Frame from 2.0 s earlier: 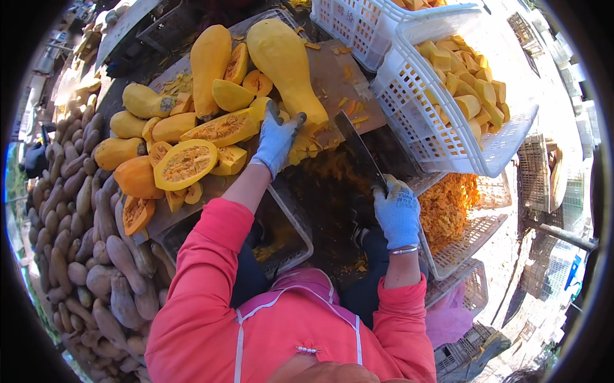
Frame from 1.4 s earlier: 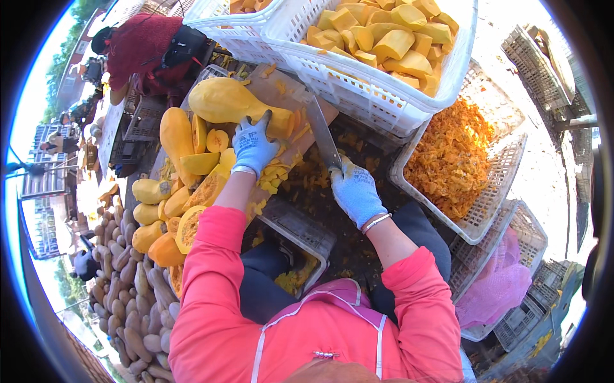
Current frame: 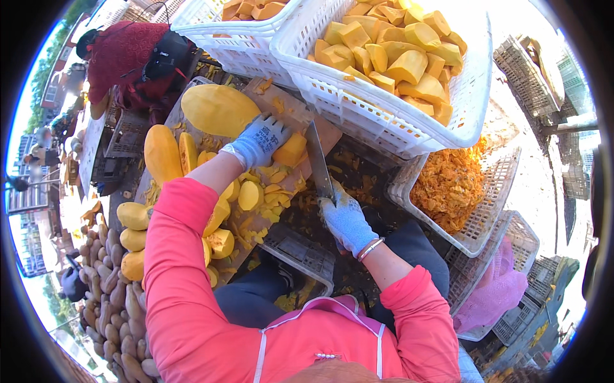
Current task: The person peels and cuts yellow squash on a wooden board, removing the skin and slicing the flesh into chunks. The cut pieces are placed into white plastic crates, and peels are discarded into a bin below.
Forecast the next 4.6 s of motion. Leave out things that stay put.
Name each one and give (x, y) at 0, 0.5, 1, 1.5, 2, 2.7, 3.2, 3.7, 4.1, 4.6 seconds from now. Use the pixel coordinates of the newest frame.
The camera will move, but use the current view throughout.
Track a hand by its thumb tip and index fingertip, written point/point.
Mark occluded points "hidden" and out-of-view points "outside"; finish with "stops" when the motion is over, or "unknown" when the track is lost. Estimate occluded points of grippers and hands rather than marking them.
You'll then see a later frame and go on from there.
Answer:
large peeled yellow squash: (236, 117) (234, 122) (226, 128) (231, 114) (235, 109) (241, 101) (236, 103) (231, 117) (230, 118) (225, 138)
steel cleaver: (319, 163) (320, 162) (310, 155) (327, 154) (324, 156) (297, 159) (298, 133) (291, 157) (292, 147) (318, 172)
left hand: (268, 158)/(286, 132) (250, 170)/(272, 160) (253, 179)/(275, 150) (266, 163)/(286, 135) (280, 146)/(291, 121) (295, 112)/(290, 109) (290, 116)/(290, 105) (274, 133)/(275, 121) (272, 135)/(273, 123) (274, 153)/(266, 148)
right hand: (324, 199)/(326, 182) (327, 198)/(327, 184) (326, 201)/(327, 178) (341, 193)/(340, 184) (325, 196)/(328, 183) (286, 207)/(301, 182) (290, 179)/(305, 153) (304, 208)/(308, 184) (307, 192)/(312, 165) (347, 219)/(348, 190)

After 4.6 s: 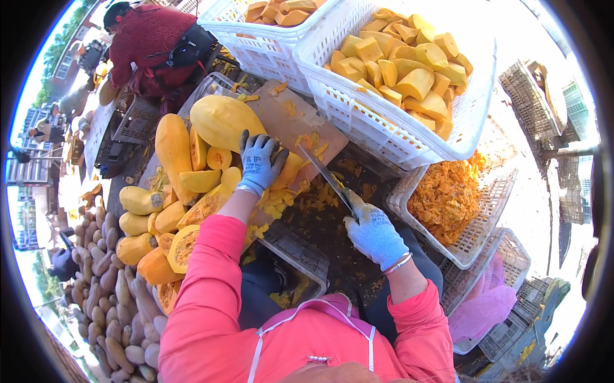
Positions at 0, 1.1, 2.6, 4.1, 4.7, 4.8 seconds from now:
large peeled yellow squash: (240, 132) (228, 270) (241, 136) (252, 180) (243, 172) (243, 171)
steel cleaver: (324, 174) (332, 232) (368, 137) (299, 183) (247, 252) (249, 252)
left hand: (283, 153)/(277, 148) (351, 355)/(356, 328) (274, 164)/(249, 163) (241, 213)/(266, 195) (232, 207)/(260, 193) (230, 209)/(259, 197)
right hand: (348, 221)/(351, 194) (361, 238)/(351, 228) (373, 204)/(367, 189) (324, 219)/(319, 198) (303, 268)/(282, 245) (302, 264)/(280, 244)

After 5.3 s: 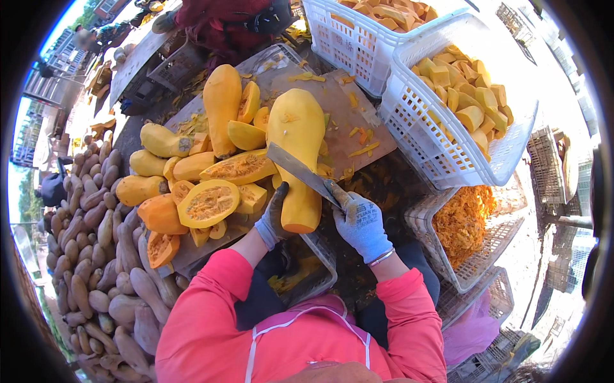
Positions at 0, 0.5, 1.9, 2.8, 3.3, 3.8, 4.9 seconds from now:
large peeled yellow squash: (297, 151) (291, 155) (298, 136) (335, 118) (337, 133) (325, 134) (328, 125)
steel cleaver: (303, 173) (330, 137) (349, 142) (377, 152) (347, 157) (286, 127) (320, 171)
left hand: (281, 182)/(311, 180) (284, 192)/(303, 192) (262, 162)/(302, 165) (332, 177)/(302, 148) (318, 196)/(287, 171) (311, 192)/(301, 173) (304, 172)/(291, 161)
right hand: (334, 211)/(328, 185) (354, 170)/(351, 175) (363, 178)/(364, 171) (389, 189)/(391, 178) (368, 194)/(365, 176) (324, 180)/(319, 160) (346, 192)/(346, 186)

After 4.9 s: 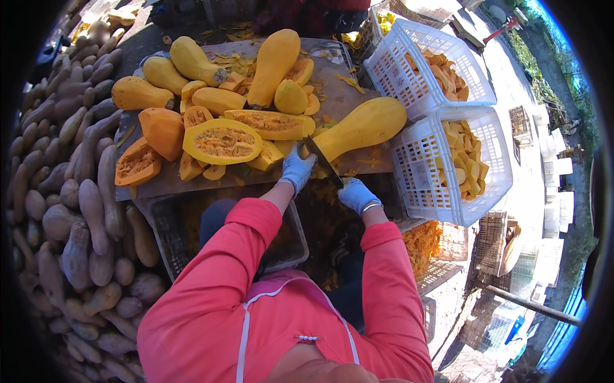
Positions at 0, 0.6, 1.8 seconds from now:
steel cleaver: (323, 162) (346, 108) (312, 139)
round squash end slice: hidden (296, 164) (303, 124)
left hand: (313, 156)/(303, 142) (295, 167)/(285, 150) (304, 135)/(297, 122)
right hand: (339, 188)/(338, 184) (354, 165)/(355, 145) (319, 167)/(320, 166)

